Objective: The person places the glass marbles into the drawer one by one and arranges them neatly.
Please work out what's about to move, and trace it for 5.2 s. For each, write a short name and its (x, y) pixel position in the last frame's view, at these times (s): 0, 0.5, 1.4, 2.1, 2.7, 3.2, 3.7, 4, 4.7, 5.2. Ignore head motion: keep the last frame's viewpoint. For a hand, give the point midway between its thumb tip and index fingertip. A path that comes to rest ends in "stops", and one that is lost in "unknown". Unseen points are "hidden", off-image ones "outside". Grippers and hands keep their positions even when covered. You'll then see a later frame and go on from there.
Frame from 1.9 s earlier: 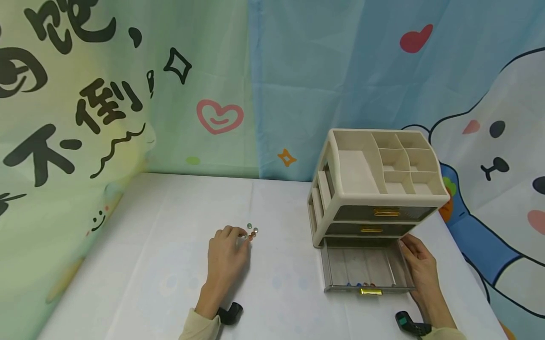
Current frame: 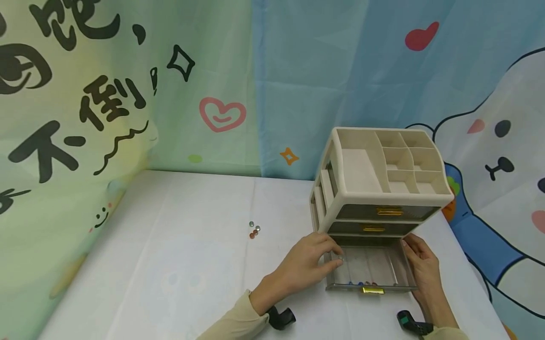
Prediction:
clear glass marble: (340, 258) (363, 264) hidden hidden hidden hidden hidden hidden hidden hidden
left hand: (346, 256) (367, 262) (372, 266) (366, 270) (364, 272) (366, 271) (362, 265) (354, 257) (318, 243) (293, 235)

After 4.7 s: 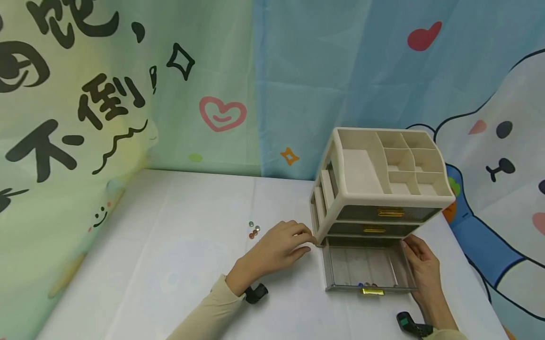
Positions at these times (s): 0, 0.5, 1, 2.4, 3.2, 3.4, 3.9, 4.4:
green glass marble: (251, 224) hidden hidden (251, 224) (248, 221) (248, 219) (267, 227) (286, 231)
left hand: (318, 244) (293, 236) (274, 229) (260, 223) (256, 220) (256, 219) (275, 226) (293, 230)

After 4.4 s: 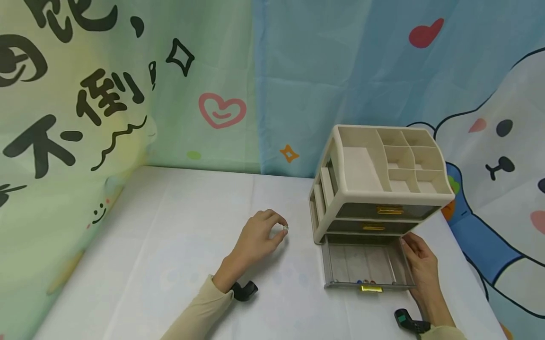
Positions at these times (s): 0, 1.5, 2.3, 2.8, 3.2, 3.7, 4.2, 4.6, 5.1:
green glass marble: (285, 229) (355, 255) hidden hidden hidden hidden hidden hidden hidden
left hand: (293, 228) (360, 253) (359, 270) (353, 276) (352, 276) (350, 276) (352, 273) (358, 268) (353, 255)

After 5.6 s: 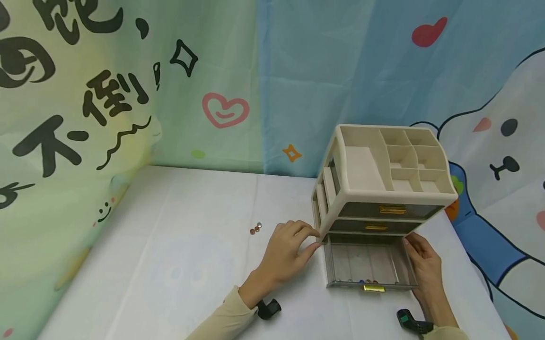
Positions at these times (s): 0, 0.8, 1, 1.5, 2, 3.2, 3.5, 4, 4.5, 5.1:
red glass marble: (252, 231) (252, 231) (252, 231) (252, 231) (252, 231) (255, 226) (259, 223) (276, 229) (297, 237) (324, 247)
left hand: (325, 238) (279, 223) (270, 222) (263, 225) (259, 229) (263, 224) (268, 223) (284, 229) (304, 237) (330, 246)

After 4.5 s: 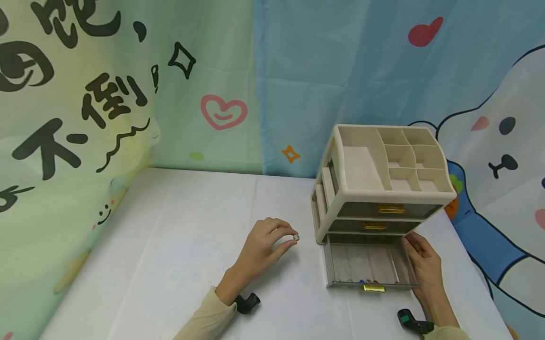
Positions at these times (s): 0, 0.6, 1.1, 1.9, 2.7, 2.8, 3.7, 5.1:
red glass marble: (296, 237) (324, 247) (340, 262) hidden hidden hidden hidden hidden
left hand: (303, 237) (329, 246) (345, 261) (358, 271) (358, 277) (359, 278) (359, 279) (348, 261)

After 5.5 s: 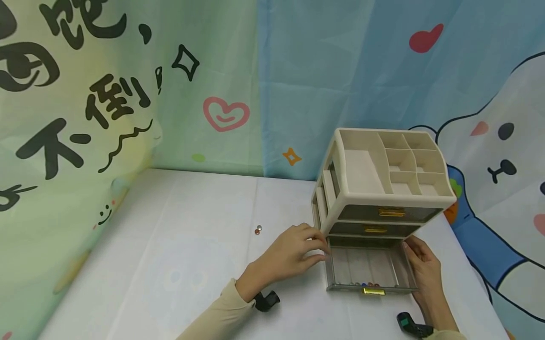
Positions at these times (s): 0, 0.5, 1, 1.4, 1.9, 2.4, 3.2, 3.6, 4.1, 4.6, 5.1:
amber glass marble: (257, 231) (257, 231) (257, 231) (257, 231) (257, 231) (257, 230) (253, 224) (260, 222) (276, 223) (299, 230) (320, 240)
left hand: (331, 253) (305, 239) (284, 230) (273, 227) (264, 228) (264, 230) (261, 224) (268, 221) (283, 223) (305, 230) (325, 238)

